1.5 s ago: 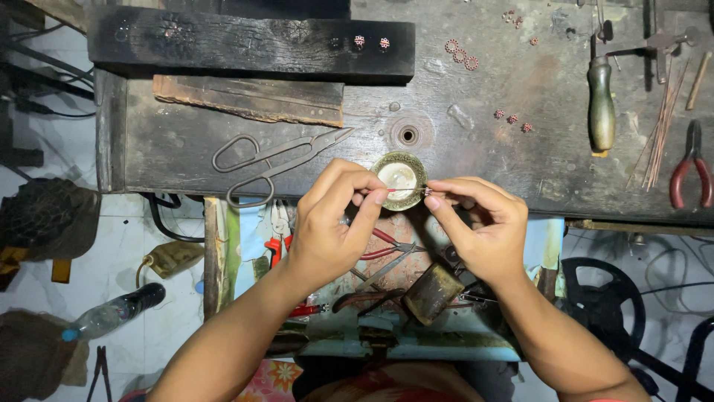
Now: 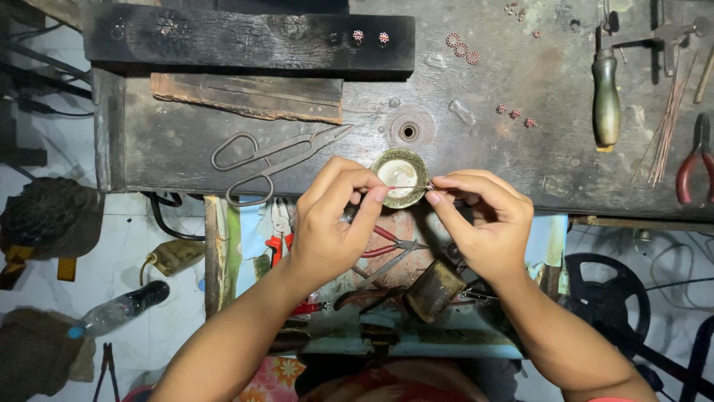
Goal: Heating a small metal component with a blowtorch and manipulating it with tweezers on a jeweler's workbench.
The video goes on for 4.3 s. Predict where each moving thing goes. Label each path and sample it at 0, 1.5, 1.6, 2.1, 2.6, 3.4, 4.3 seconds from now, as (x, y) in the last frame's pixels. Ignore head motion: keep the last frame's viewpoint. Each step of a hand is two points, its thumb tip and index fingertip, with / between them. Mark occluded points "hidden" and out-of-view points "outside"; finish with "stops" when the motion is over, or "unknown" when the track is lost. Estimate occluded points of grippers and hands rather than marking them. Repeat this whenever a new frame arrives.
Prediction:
small copper flower-shaped component: (431, 186) (429, 186) (429, 186) (428, 187) (430, 188) (420, 216) (436, 214)
thin red-handled applicator stick: (402, 188) (400, 187) (400, 187) (400, 188) (395, 181) hidden (384, 177)
left hand: (382, 186)/(382, 189) (383, 187)/(384, 189) (381, 186)/(382, 187) (383, 187)/(384, 189) (375, 181)/(376, 183) (412, 236)/(414, 217) (438, 234)/(434, 212)
right hand: (431, 190)/(438, 183) (429, 190)/(434, 184) (429, 190)/(434, 184) (428, 190)/(432, 183) (431, 192)/(436, 184) (422, 225)/(428, 219) (433, 233)/(442, 238)

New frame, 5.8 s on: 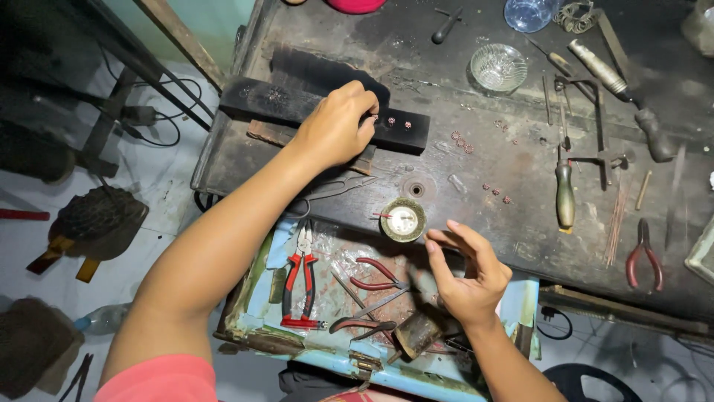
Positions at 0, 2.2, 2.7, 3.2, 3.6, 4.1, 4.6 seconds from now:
light blue workbench drawer: (374, 307) (373, 310) (378, 292) (375, 280) (371, 276) (378, 284) (384, 291)
left hand: (367, 118)/(370, 118) (359, 385)/(348, 356) (372, 335)/(357, 315) (156, 160)/(160, 156) (186, 139)/(190, 137) (215, 124)/(215, 132) (101, 147)/(122, 146)

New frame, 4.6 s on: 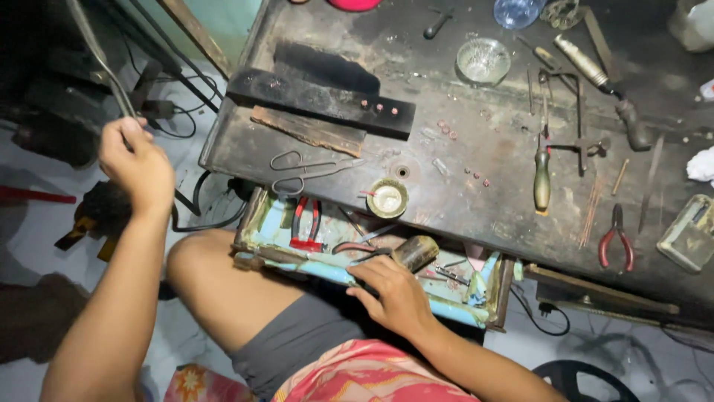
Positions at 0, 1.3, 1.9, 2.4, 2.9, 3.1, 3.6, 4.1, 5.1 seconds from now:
light blue workbench drawer: (371, 262) (375, 247) stops
long-necked metal blowtorch: (115, 84) (333, 198) (399, 202) (374, 210) (380, 200) (348, 200) (329, 184) (311, 159) (319, 168)
red lighter: (308, 246) hidden hidden (352, 163) (319, 183) (306, 191) (273, 211) stops
left hand: (125, 121)/(143, 122) (316, 231)/(325, 225) (321, 227)/(318, 228) (343, 143)/(353, 172) (326, 199)/(320, 216) (323, 232)/(322, 216) (314, 215)/(314, 192) (299, 199)/(299, 175) (306, 205)/(307, 180)
right hand: (347, 288)/(349, 267) (337, 248)/(324, 246) (385, 261)/(391, 231) (363, 269)/(381, 232) (361, 252)/(387, 214) (339, 248)/(359, 209) (317, 272)/(323, 259) (309, 267)/(310, 258) (312, 276)/(306, 275)

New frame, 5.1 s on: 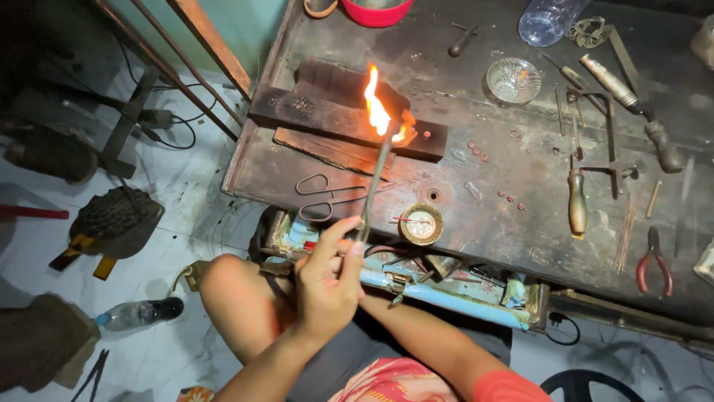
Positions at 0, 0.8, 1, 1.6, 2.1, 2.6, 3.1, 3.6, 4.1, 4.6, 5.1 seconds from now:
long-necked metal blowtorch: (368, 207) (373, 198) (355, 193) (373, 192) (364, 188) (360, 194) (359, 189) (362, 188) (362, 189) (362, 194) (370, 197)
left hand: (355, 245)/(355, 219) (358, 240)/(359, 213) (346, 238)/(346, 211) (356, 234)/(360, 208) (351, 232)/(352, 206) (348, 233)/(352, 206) (349, 235)/(349, 207) (353, 234)/(352, 205) (353, 239)/(353, 211) stops
right hand: (333, 302)/(326, 300) (492, 253)/(489, 250) (480, 245)/(479, 243) (474, 245)/(473, 247) stops

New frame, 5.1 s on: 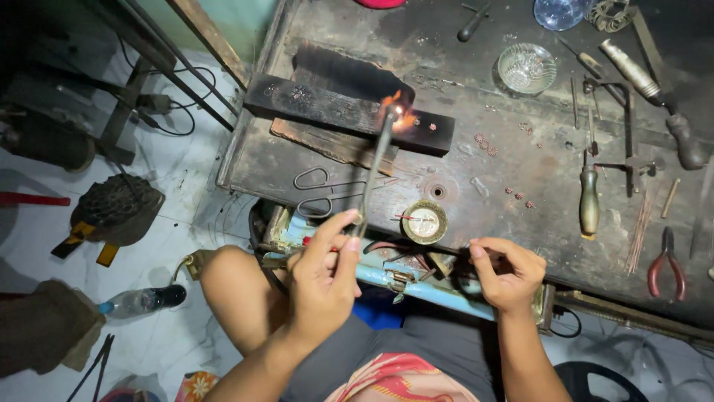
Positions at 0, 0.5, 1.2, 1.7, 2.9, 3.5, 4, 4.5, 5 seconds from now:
long-necked metal blowtorch: (368, 195) (371, 197) (355, 182) (363, 184) (373, 185) (362, 194) (378, 199) (359, 186) (361, 194)
left hand: (353, 243)/(354, 214) (355, 244)/(356, 214) (346, 233)/(344, 204) (351, 236)/(352, 207) (362, 240)/(359, 209) (352, 245)/(351, 217) (361, 243)/(361, 218) (347, 237)/(344, 211) (349, 245)/(344, 218)

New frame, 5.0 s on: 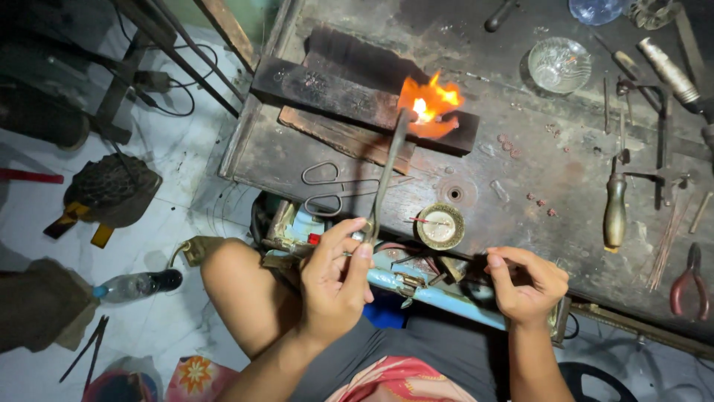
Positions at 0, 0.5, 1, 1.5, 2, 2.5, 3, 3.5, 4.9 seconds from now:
long-necked metal blowtorch: (379, 195) (373, 191) (371, 188) (375, 187) (406, 196) (422, 201) (422, 201) (421, 202) (413, 194)
left hand: (363, 251)/(360, 220) (362, 243)/(357, 215) (360, 239)/(355, 214) (363, 237)/(359, 211) (389, 241)/(395, 221) (396, 248)/(417, 230) (398, 248)/(418, 229) (395, 248)/(418, 229) (399, 248)/(399, 217)

